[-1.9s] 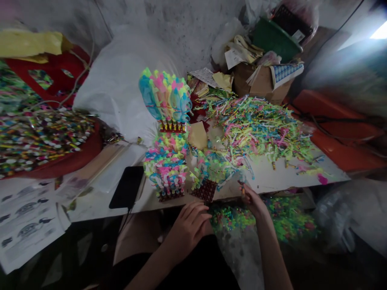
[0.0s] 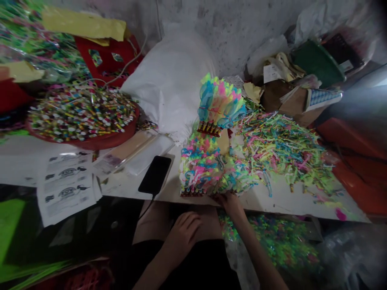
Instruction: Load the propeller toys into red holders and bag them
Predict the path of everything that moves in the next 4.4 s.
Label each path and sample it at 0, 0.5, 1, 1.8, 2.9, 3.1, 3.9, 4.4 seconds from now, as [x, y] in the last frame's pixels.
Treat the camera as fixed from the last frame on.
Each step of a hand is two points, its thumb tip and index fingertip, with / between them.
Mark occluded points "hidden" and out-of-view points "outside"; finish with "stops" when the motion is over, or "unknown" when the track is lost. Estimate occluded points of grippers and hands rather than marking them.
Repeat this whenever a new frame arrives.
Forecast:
red holder partly filled with propeller toys: [224, 188] [224, 193] [222, 192] [222, 192] [222, 196] stops
pale green propeller toy: hidden hidden hidden [283, 194] [243, 200] [243, 200] [244, 189] [242, 187]
left hand: [198, 229]/[205, 224] [194, 237]/[202, 233] unknown
right hand: [218, 194]/[217, 199] [226, 200]/[224, 200] [250, 169]/[254, 169] [285, 202]/[282, 200] [249, 204]/[246, 200] [249, 203]/[245, 198] [246, 193]/[239, 189] [243, 190]/[238, 189]

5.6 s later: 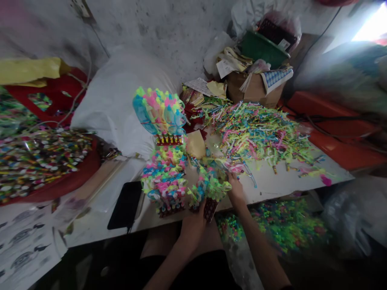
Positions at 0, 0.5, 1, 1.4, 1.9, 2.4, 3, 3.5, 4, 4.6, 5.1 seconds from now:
light blue propeller toy: hidden [249, 197] [221, 197] [221, 194] [215, 195] [209, 189] hidden hidden hidden hidden hidden
blue propeller toy: hidden hidden hidden hidden hidden hidden hidden [233, 176] [240, 186] [233, 201] [227, 201]
left hand: [201, 217]/[203, 199] [201, 220]/[203, 200] [199, 219]/[200, 205] [199, 221]/[201, 206] [201, 220]/[205, 204] [201, 220]/[205, 204] [199, 220]/[202, 203] [197, 224]/[201, 203] [198, 224]/[201, 203] [200, 223]/[201, 205] [207, 225]/[210, 209]
right hand: [227, 179]/[226, 173] [261, 184]/[263, 176] [221, 203]/[219, 197] [224, 200]/[222, 196] [218, 201]/[213, 193] [212, 197]/[205, 185] [211, 198]/[203, 183] [239, 186]/[235, 179] [249, 189]/[248, 187] [221, 204]/[220, 206] [218, 204]/[216, 204]

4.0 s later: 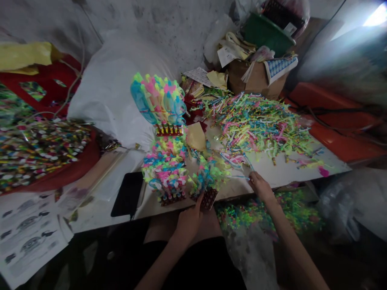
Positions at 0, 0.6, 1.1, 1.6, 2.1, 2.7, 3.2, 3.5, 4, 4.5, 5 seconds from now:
blue propeller toy: [239, 177] [233, 190] [227, 191] [221, 198] [216, 188] hidden hidden hidden hidden hidden hidden
yellow propeller toy: hidden hidden hidden hidden hidden hidden hidden [227, 157] [247, 187] [224, 186] [222, 186]
left hand: [198, 212]/[201, 193] [201, 211]/[201, 194] [207, 213]/[210, 199] [209, 213]/[211, 199] [207, 210]/[209, 194] [207, 208]/[207, 193] [206, 209]/[207, 194] [207, 210]/[208, 194] [214, 213]/[208, 194] [210, 210]/[209, 197] [211, 210]/[211, 198]
right hand: [248, 180]/[247, 178] [220, 193]/[220, 195] [218, 193]/[216, 194] [216, 198]/[212, 196] [214, 189]/[213, 193] [215, 192]/[212, 193] [223, 162]/[222, 161] [227, 157]/[225, 159] [250, 188]/[249, 187] [239, 196]/[230, 185] [234, 201]/[225, 190]

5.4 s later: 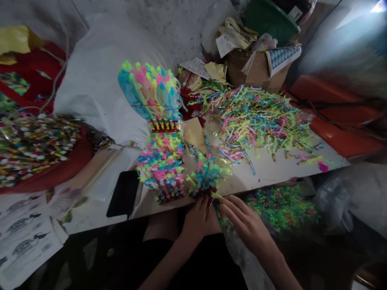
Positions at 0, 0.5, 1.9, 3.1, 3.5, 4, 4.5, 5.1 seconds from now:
yellow propeller toy: [217, 197] [217, 186] hidden hidden hidden hidden hidden hidden
blue propeller toy: hidden hidden [243, 162] [236, 188] [234, 189] [225, 183] [220, 179] hidden
left hand: [209, 208]/[209, 197] [208, 210]/[209, 196] [206, 205]/[210, 190] [211, 205]/[210, 190] [210, 206]/[209, 190] [213, 208]/[217, 193] [213, 209]/[216, 194] [211, 208]/[213, 194]
right hand: [229, 218]/[218, 207] [227, 204]/[218, 194] [243, 168]/[243, 162] [247, 189]/[246, 184] [247, 191]/[244, 185] [230, 188]/[224, 181] [228, 189]/[221, 181] [226, 185]/[224, 179]

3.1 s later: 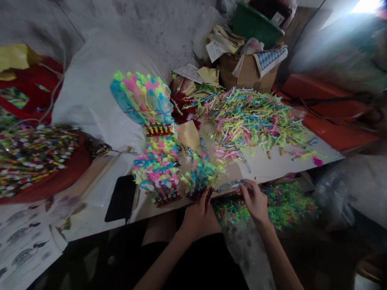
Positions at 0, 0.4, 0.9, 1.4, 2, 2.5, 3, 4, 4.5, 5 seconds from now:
blue propeller toy: [230, 186] [229, 187] [219, 182] [214, 178] hidden hidden hidden hidden hidden hidden
blue propeller toy: [247, 164] [247, 164] [247, 164] [247, 164] [247, 164] [246, 162] [225, 180] [216, 197] [213, 189] [204, 181]
left hand: [208, 204]/[206, 190] [207, 205]/[206, 190] [210, 207]/[213, 192] [210, 208]/[212, 194] [208, 207]/[210, 193] [209, 216]/[211, 199] [218, 226]/[221, 213] [186, 227]/[191, 217] [186, 228]/[192, 218] [195, 212]/[198, 197]
right hand: [240, 186]/[240, 181] [241, 188]/[238, 183] [223, 185]/[218, 180] [222, 187]/[215, 180] [220, 183]/[218, 177] [257, 168]/[256, 166] [220, 193]/[223, 182] [213, 198]/[213, 194] [212, 191]/[216, 189] [199, 187]/[203, 189]

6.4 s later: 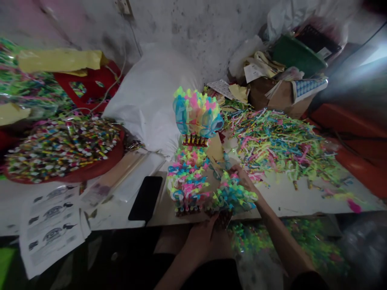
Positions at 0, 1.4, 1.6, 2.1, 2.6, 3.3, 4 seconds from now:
blue propeller toy: [227, 162] [237, 223] [238, 223] [231, 210] hidden hidden hidden
left hand: [214, 232]/[218, 214] [204, 236]/[208, 224] [206, 236]/[210, 223] [213, 240]/[218, 222] [211, 238]/[215, 218] [209, 237]/[214, 218] [218, 243]/[222, 229]
right hand: [235, 169]/[234, 171] [244, 223]/[240, 219] [244, 223]/[240, 219] [230, 215]/[228, 211] [228, 220]/[227, 214] [252, 196]/[252, 187] [279, 235]/[269, 224]

